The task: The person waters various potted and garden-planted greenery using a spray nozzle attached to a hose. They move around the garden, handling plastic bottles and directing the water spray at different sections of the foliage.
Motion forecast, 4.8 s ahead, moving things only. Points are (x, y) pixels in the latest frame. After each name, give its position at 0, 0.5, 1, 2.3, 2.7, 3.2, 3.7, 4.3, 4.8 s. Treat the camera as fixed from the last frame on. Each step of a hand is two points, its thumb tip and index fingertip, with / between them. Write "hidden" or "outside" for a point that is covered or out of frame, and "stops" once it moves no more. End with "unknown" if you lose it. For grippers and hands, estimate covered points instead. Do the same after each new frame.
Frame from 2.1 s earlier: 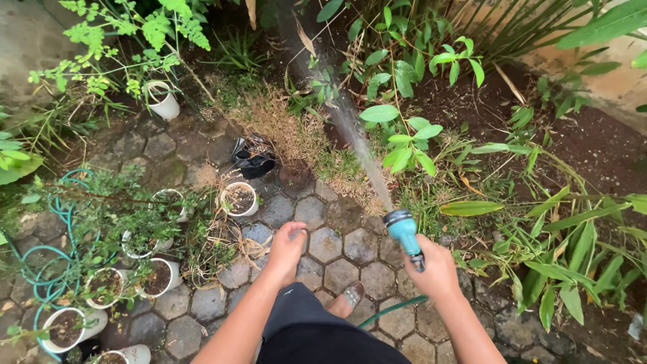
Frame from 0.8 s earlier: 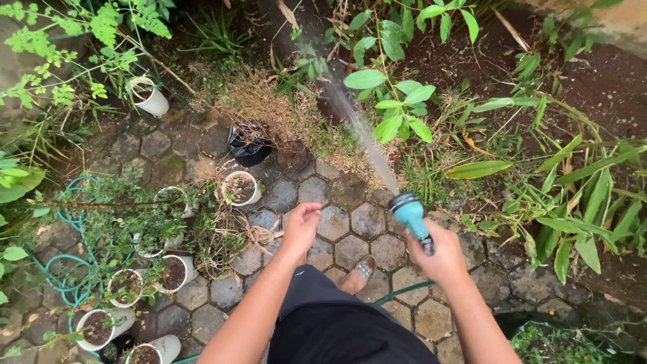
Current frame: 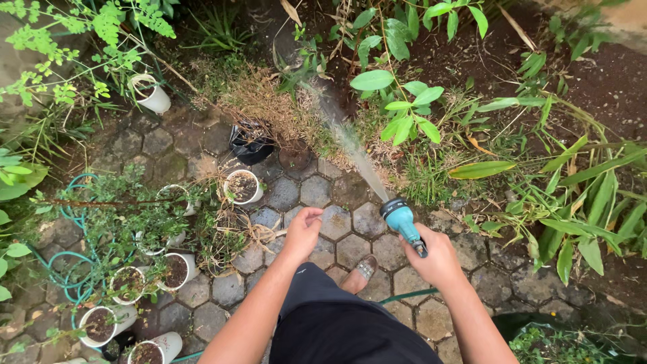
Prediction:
teal spray nozzle: (402, 223) (404, 223) (400, 234) (386, 253) (377, 254) (406, 249) (481, 266) (501, 302) (519, 287)
green garden hose: (406, 295) (408, 298) (410, 307) (414, 319) (408, 313) (421, 328) (429, 325) (449, 350) (461, 328)
left hand: (320, 219)/(322, 212) (318, 214)/(320, 213) (320, 213)/(323, 215) (328, 223)/(330, 217) (321, 218)/(322, 213) (314, 220)/(315, 215) (321, 217)/(323, 210) (366, 218)/(371, 216) (406, 214)/(410, 214)
right hand: (402, 240)/(405, 234) (403, 241)/(405, 233) (402, 253)/(405, 249) (389, 272)/(393, 267) (381, 274)/(383, 269) (406, 268)/(411, 265) (470, 272)/(473, 280) (488, 311)/(495, 312) (506, 295)/(511, 295)

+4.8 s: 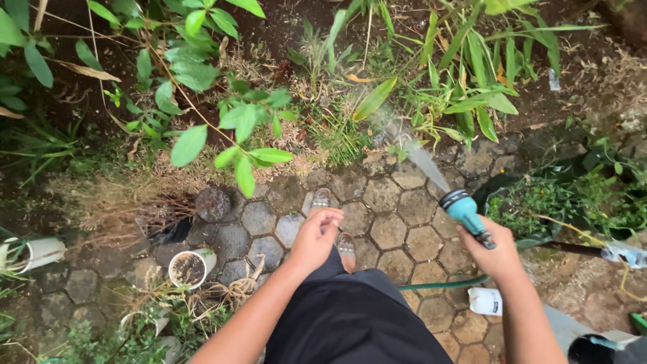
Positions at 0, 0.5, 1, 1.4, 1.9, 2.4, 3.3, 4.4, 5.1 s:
teal spray nozzle: (465, 214) (464, 203) (433, 222) (436, 222) (488, 222) (481, 215) (454, 197) (445, 198) (433, 207)
green garden hose: (443, 285) (437, 279) (416, 295) (420, 292) (455, 289) (471, 289) (468, 256) (487, 252) (480, 252)
left hand: (336, 223)/(340, 219) (327, 180)/(332, 177) (330, 161)/(337, 158) (344, 160)/(350, 158) (368, 166)/(374, 164) (359, 127)/(365, 124) (336, 174)/(340, 169) (368, 201)/(372, 196) (373, 200)/(377, 196)
right hand: (460, 230)/(463, 226) (463, 225)/(468, 213) (428, 238)/(433, 236) (429, 241)/(433, 232) (477, 235)/(478, 235) (473, 231)/(478, 224) (453, 214)/(454, 209) (449, 214)/(452, 209) (441, 223)/(443, 219)

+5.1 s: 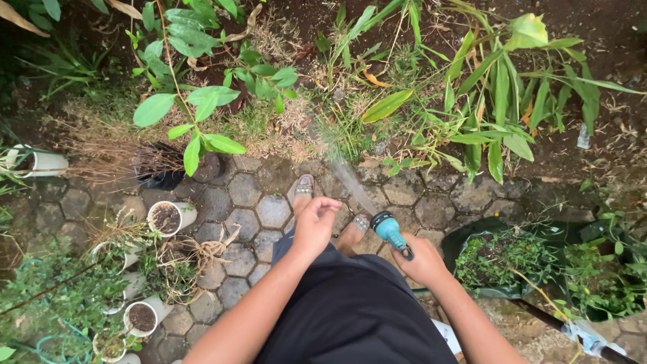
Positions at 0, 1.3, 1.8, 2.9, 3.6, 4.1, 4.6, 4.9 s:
teal spray nozzle: (390, 233) (560, 304) (519, 317) (470, 312) (457, 330) (468, 323) (462, 302) (471, 302)
green garden hose: (421, 290) (473, 351) (458, 361) (403, 345) (377, 358) (395, 341) (398, 324) (399, 321)
left hand: (333, 209)/(338, 206) (347, 211)/(354, 207) (391, 210)/(399, 210) (404, 177)/(411, 181) (409, 172)/(413, 178) (408, 160)/(411, 167) (409, 162)/(412, 168) (409, 166)/(413, 172)
right hand: (393, 250)/(397, 246) (542, 309)/(542, 311) (502, 321)/(506, 318) (449, 315)/(461, 314) (439, 333)/(447, 333) (449, 323)/(452, 325) (443, 305)/(448, 305) (450, 303)/(457, 304)

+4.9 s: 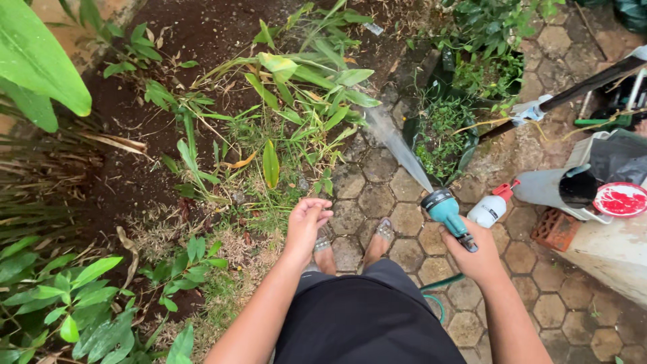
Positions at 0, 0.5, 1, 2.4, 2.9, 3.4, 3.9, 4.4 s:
teal spray nozzle: (447, 215) (446, 225) (452, 227) (456, 234) (394, 240) (374, 233) (387, 232) (379, 241)
green garden hose: (442, 283) (443, 289) (444, 288) (450, 295) (422, 300) (406, 290) stops
left hand: (318, 204)/(325, 203) (309, 204)/(315, 203) (312, 204)/(318, 204) (314, 207)/(320, 207) (304, 209)/(310, 208) stops
right hand: (442, 233)/(445, 227) (442, 243)/(445, 239) (447, 245)/(448, 239) (450, 252)/(452, 250) (399, 261)/(399, 256) (379, 252)/(380, 247) (389, 251)/(387, 244) (385, 260)/(388, 257)

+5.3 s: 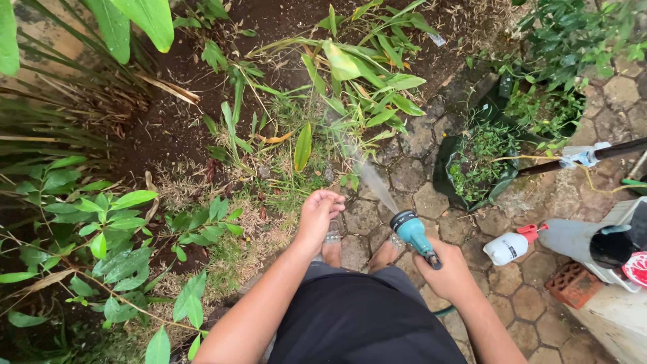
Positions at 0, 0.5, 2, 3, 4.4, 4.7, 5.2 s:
teal spray nozzle: (413, 235) (414, 235) (542, 272) (483, 249) (482, 262) (484, 266) (513, 246)
green garden hose: (444, 310) (444, 312) (542, 358) (561, 313) (554, 348) (548, 352) (552, 330)
left hand: (331, 197)/(337, 197) (332, 196)/(338, 195) (408, 200)/(414, 202) (402, 267)/(408, 265) (416, 248)/(421, 247) (418, 245)/(422, 245) (421, 241)/(426, 241)
right hand: (417, 257)/(417, 249) (417, 257)/(418, 250) (542, 291)/(544, 287) (497, 261)/(499, 259) (484, 270)/(493, 275) (487, 275)/(496, 280) (515, 259)/(515, 257)

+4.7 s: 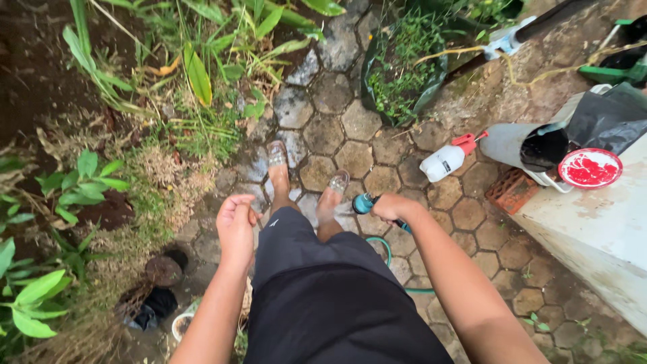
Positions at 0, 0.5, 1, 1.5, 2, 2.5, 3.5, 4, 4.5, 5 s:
teal spray nozzle: (369, 205) (389, 182) (465, 201) (440, 212) (433, 210) (436, 208) (473, 239) (474, 240) (474, 232) (464, 227)
green garden hose: (420, 291) (417, 273) (430, 281) (437, 307) (439, 317) (429, 308) (418, 302) (416, 308) (417, 301) (410, 302)
left hand: (246, 200)/(253, 198) (244, 196)/(251, 194) (258, 186)/(267, 185) (263, 182)/(270, 181) (265, 181)/(272, 180) (281, 183)/(286, 181) (265, 169)/(272, 169) (279, 172)/(287, 173) (264, 172)/(271, 172) (262, 175)/(269, 174)
right hand: (372, 215)/(381, 219) (387, 199)/(393, 195) (453, 217)/(456, 209) (427, 232)/(433, 231) (426, 228)/(431, 218) (424, 226)/(427, 220) (456, 248)/(453, 252) (456, 251)/(455, 258) (458, 240)/(458, 237) (448, 234)/(448, 233)

